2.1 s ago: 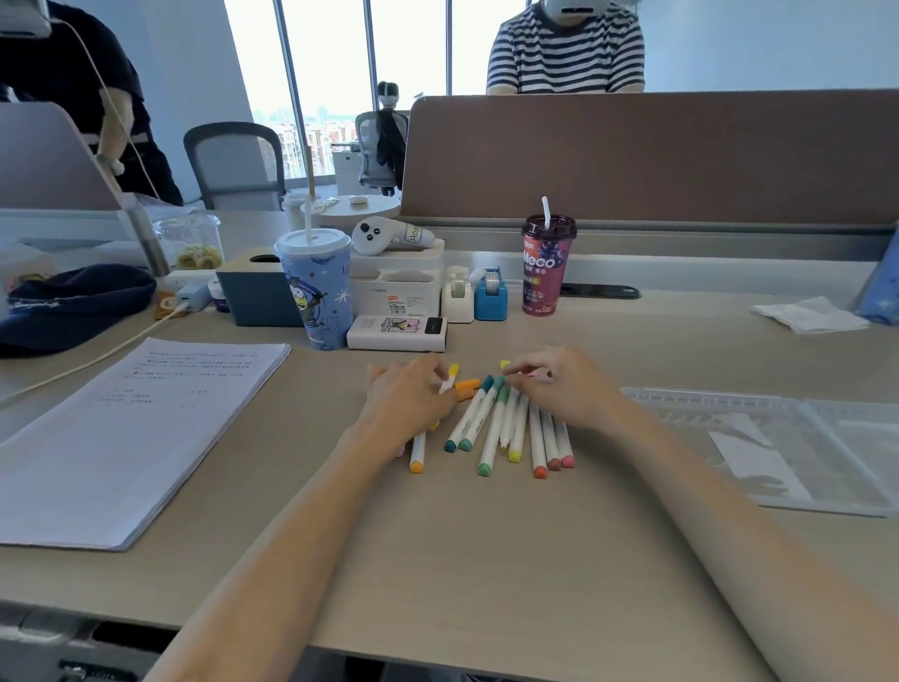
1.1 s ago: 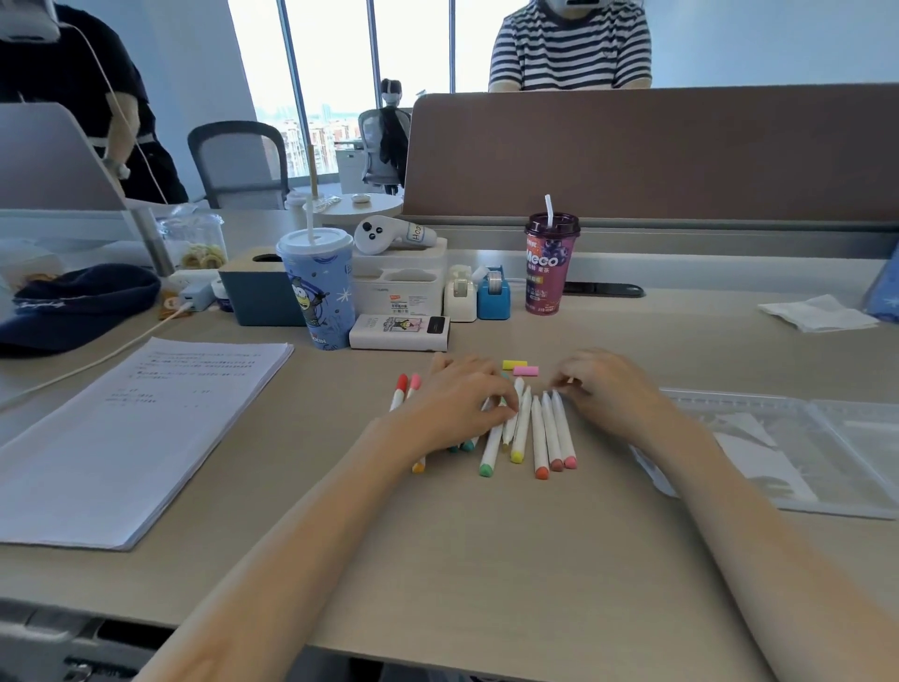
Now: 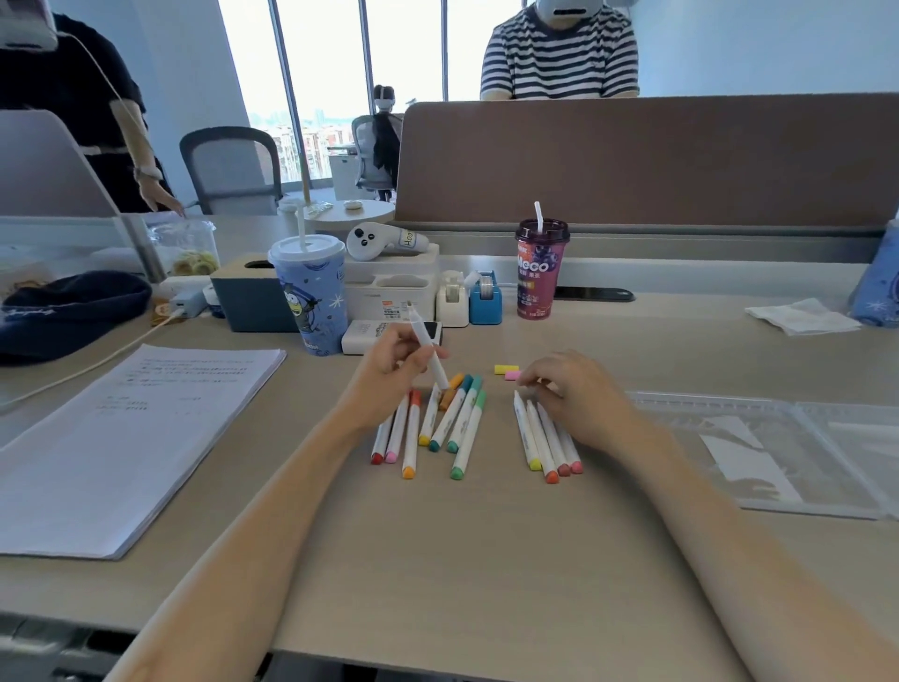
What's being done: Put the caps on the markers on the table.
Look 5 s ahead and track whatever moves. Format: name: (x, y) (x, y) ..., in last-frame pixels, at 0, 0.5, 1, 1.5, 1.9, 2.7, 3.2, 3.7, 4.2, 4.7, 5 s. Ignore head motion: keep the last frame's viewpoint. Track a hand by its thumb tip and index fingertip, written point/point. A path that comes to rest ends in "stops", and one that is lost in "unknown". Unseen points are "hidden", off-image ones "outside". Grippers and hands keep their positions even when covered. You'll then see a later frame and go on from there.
white marker with tan end: (428, 347) (409, 343) (412, 348) (438, 366) (442, 384) (441, 396) (422, 390) (409, 414) (428, 425) stops
tan-orange marker cap: (447, 398) (458, 380) (469, 363) (490, 343) (487, 345) (470, 341) (440, 339) (424, 381) hidden hidden hidden
left hand: (428, 347)/(430, 339) (413, 342)/(410, 332) (425, 347)/(422, 339) (442, 367)/(453, 364) (452, 378)/(467, 386) (465, 376)/(470, 386) (444, 364)/(441, 379) (427, 388)/(401, 409) (447, 370)/(444, 374) (464, 367)/(455, 377) (467, 371)/(469, 383)
right hand: (528, 382)/(516, 379) (432, 403)/(438, 394) (474, 375)/(463, 353) (503, 347)/(492, 335) (498, 348)/(492, 334) (475, 343)/(474, 330) (472, 344)/(469, 318) (472, 361)/(467, 347) (516, 347)/(511, 336) (519, 372)/(518, 376) (527, 374)/(525, 380)

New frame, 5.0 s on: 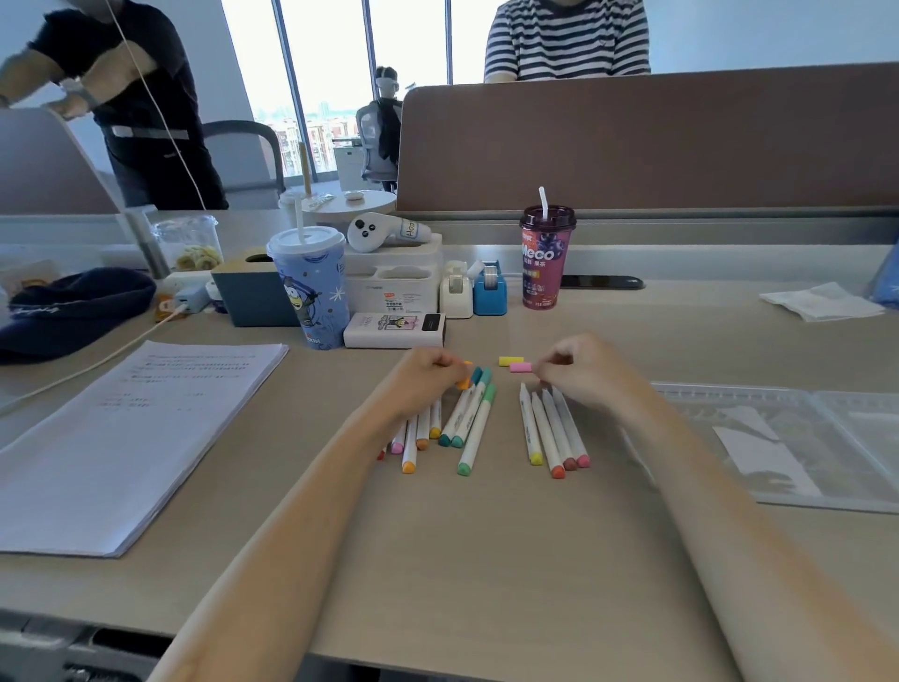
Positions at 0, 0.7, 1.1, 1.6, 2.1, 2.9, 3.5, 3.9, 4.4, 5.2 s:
orange marker cap: (465, 377) (451, 372) (450, 367) (415, 371) (448, 377) (462, 391) (456, 391) (461, 393) (458, 396) (451, 392)
white marker with lemon-yellow end: (530, 425) (530, 425) (502, 424) (498, 422) (498, 422) (498, 422) (498, 422) (498, 422) (500, 423) (539, 389)
white marker with red-orange end: (546, 435) (546, 435) (516, 435) (523, 438) stops
white marker with coral-pink end: (570, 427) (570, 427) (540, 434) (533, 433) (533, 433) (533, 433) (533, 434) (547, 426) (556, 425) (556, 425)
white marker with brown end: (558, 429) (558, 429) (530, 434) stops
left hand: (469, 364)/(471, 375) (458, 363)/(460, 361) (457, 359)/(459, 356) (418, 358)/(419, 356) (449, 357)/(451, 359) (465, 370)/(462, 379) (458, 369)/(453, 379) (467, 370)/(458, 377) (460, 368)/(460, 379) (457, 328)/(464, 335)
right hand: (531, 365)/(529, 372) (532, 400)/(548, 395) (516, 392)/(525, 386) (523, 380)/(526, 380) (526, 371)/(529, 372) (489, 405)/(501, 403) (520, 406)/(532, 401) (523, 396)/(529, 392) (486, 397)/(499, 402) (518, 353)/(527, 370)

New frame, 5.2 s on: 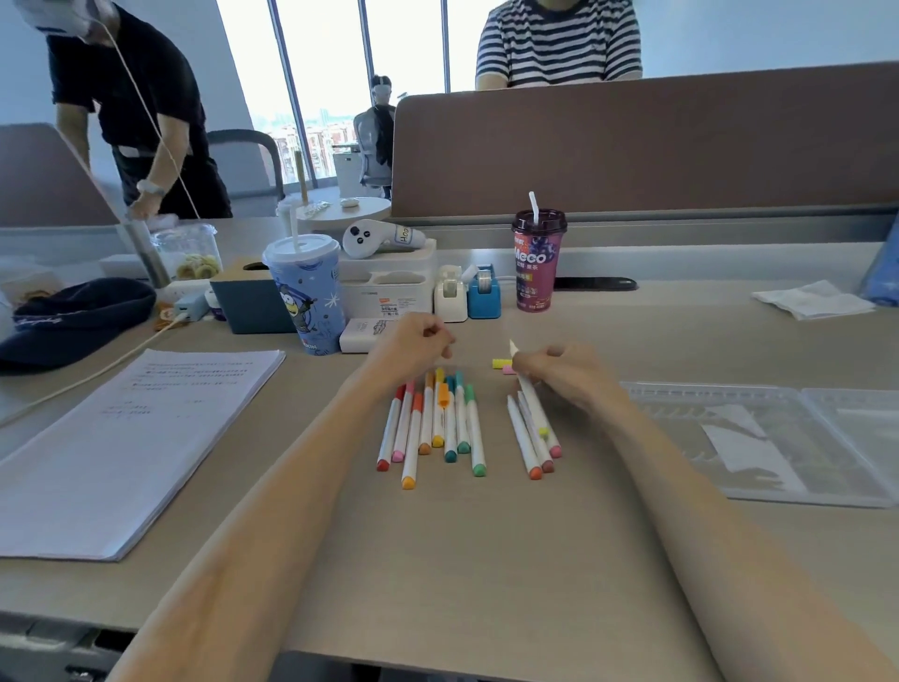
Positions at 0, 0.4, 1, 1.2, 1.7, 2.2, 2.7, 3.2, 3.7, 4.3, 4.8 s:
white marker with lemon-yellow end: (530, 391) (570, 363) (568, 351) (550, 339) (511, 358) (508, 360) (498, 358) (497, 364) (495, 379) (504, 383) (496, 386)
yellow marker cap: (501, 363) (501, 363) (502, 355) (489, 335) (455, 352) (431, 334) (435, 343) (446, 352) (457, 373) (477, 339) (483, 338)
left hand: (450, 332)/(456, 338) (506, 357)/(506, 351) (498, 355)/(496, 348) (486, 341)/(487, 333) (455, 356)/(456, 348) (438, 335)/(442, 332) (436, 346)/(442, 338) (447, 356)/(454, 348) (456, 377)/(467, 369) (430, 370)/(437, 363) (451, 393)/(448, 383)
right hand: (509, 355)/(518, 372) (552, 337)/(551, 343) (553, 331)/(555, 337) (542, 331)/(542, 331) (501, 358)/(499, 355) (497, 358)/(493, 352) (489, 353)/(482, 342) (484, 363)/(475, 353) (471, 375)/(469, 375) (491, 358)/(483, 354) (487, 365)/(487, 359)

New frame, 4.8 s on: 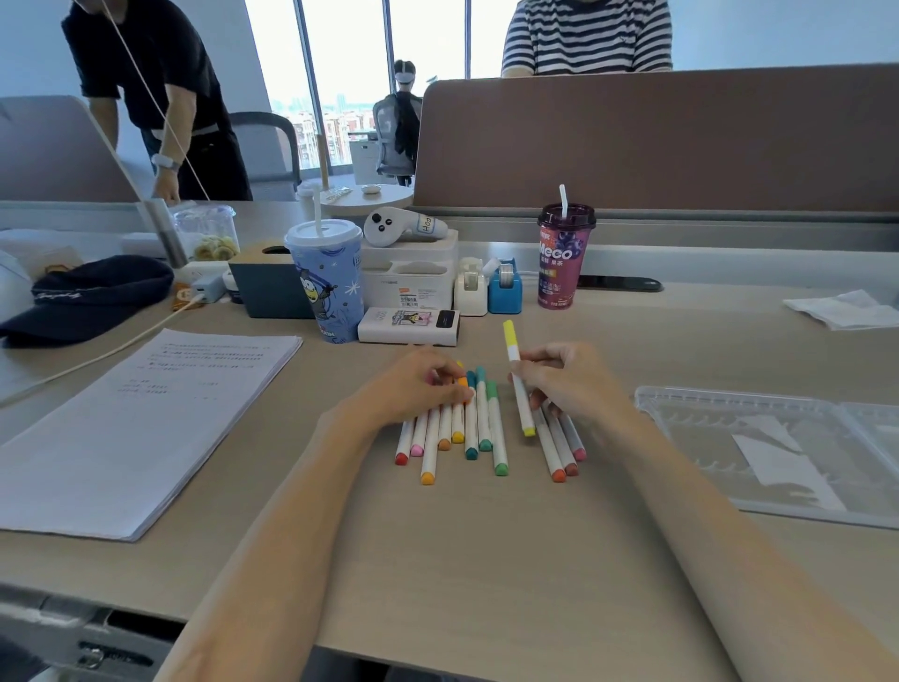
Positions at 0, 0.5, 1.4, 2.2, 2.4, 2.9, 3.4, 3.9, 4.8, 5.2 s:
orange marker cap: (462, 385) (436, 354) (426, 364) (446, 385) (449, 397) (449, 397) (449, 397) (446, 399) (470, 370) (451, 352)
white marker with lemon-yellow end: (520, 384) (483, 397) hidden (485, 412) stops
yellow marker cap: (508, 333) (468, 359) hidden (476, 375) stops
white marker with orange end: (430, 444) (430, 444) (443, 450) (525, 379) (523, 379) (509, 373) (549, 349) (547, 353) (513, 379) (482, 370)
red-orange marker cap: (438, 396) (438, 396) (433, 400) (483, 356) (481, 363) (470, 364) (446, 400) (439, 417) stops
left hand: (472, 388)/(469, 377) (446, 367)/(442, 346) (433, 372)/(433, 353) (461, 395)/(457, 381) (471, 367)/(473, 344) (465, 365)/(473, 368) (449, 402)/(462, 388) (446, 400)/(460, 394) (473, 371)/(481, 367) (452, 353)/(463, 353)
right hand: (511, 361)/(511, 355) (462, 367)/(474, 355) (425, 400)/(449, 407) (496, 360)/(489, 368) (496, 366)/(487, 364) (497, 370)/(488, 368) (542, 344)/(533, 330) (539, 349)/(530, 336) (489, 379)/(483, 365) (480, 371)/(468, 363)

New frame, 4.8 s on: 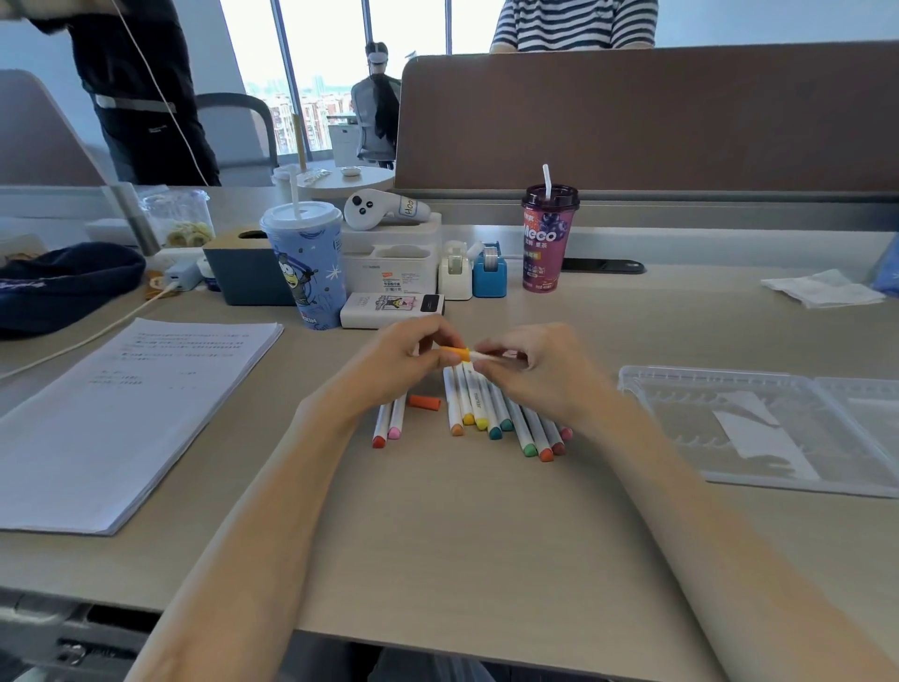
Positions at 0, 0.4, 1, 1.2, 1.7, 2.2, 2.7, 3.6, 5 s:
orange marker cap: (455, 353) (435, 335) (430, 355) (425, 363) hidden hidden hidden hidden hidden
white marker with orange end: (499, 360) (464, 353) (445, 379) (437, 385) (432, 412) stops
red-orange marker cap: (424, 402) (424, 402) (429, 402) (418, 369) (452, 359) (455, 350) (456, 344) (459, 329) (427, 362)
white marker with red-orange end: (537, 432) (537, 432) (537, 432) (537, 432) (537, 432) (538, 393) (514, 351) (493, 388) (408, 396)
left hand: (458, 353)/(466, 350) (437, 336)/(448, 335) (434, 407)/(434, 398) (424, 374)/(426, 371) (458, 359)/(462, 351) (461, 353)/(466, 344) (461, 346)/(469, 341) (458, 329)/(463, 310) (398, 330)/(399, 348)
right hand: (475, 361)/(468, 348) (466, 353)/(453, 345) (433, 373)/(452, 376) (433, 372)/(449, 381) (521, 383)/(535, 387) (499, 364)/(518, 374) (492, 353)/(490, 348) (476, 360)/(471, 355) (403, 357)/(420, 353)

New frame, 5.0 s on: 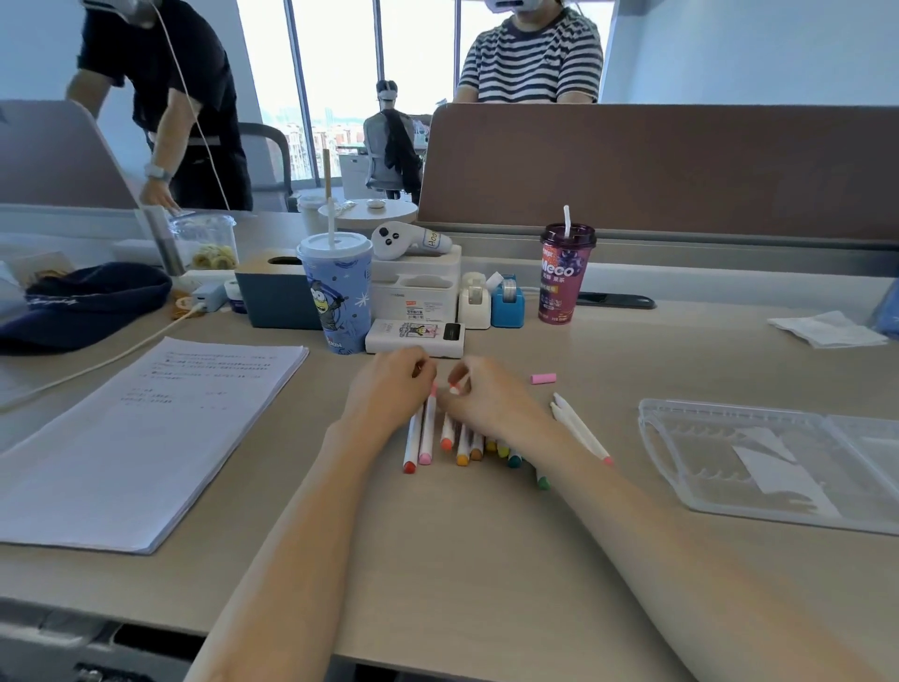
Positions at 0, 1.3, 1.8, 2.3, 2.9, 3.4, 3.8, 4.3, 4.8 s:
white marker with red-orange end: (449, 423) hidden (467, 433) stops
pink marker cap: (544, 378) (552, 379) (537, 364) (491, 334) (519, 351) (527, 345) (557, 369) (554, 393) (554, 393)
white marker with coral-pink end: (583, 427) (602, 430) (608, 417) (563, 368) (563, 369) (565, 362) (588, 410) (581, 428) (581, 428)
left hand: (426, 357)/(425, 375) (558, 373)/(543, 372) (542, 364)/(541, 364) (484, 324)/(493, 322) (509, 340)/(513, 339) (517, 340)/(528, 337) (432, 335)/(444, 334) (415, 358)/(428, 356) (361, 369)/(380, 368)
right hand: (433, 384)/(448, 381) (571, 412)/(579, 411) (563, 400)/(591, 417) (546, 372)/(542, 354) (554, 368)/(543, 353) (553, 359)/(545, 358) (569, 391)/(570, 392) (604, 370)/(603, 389) (563, 410)/(569, 416)

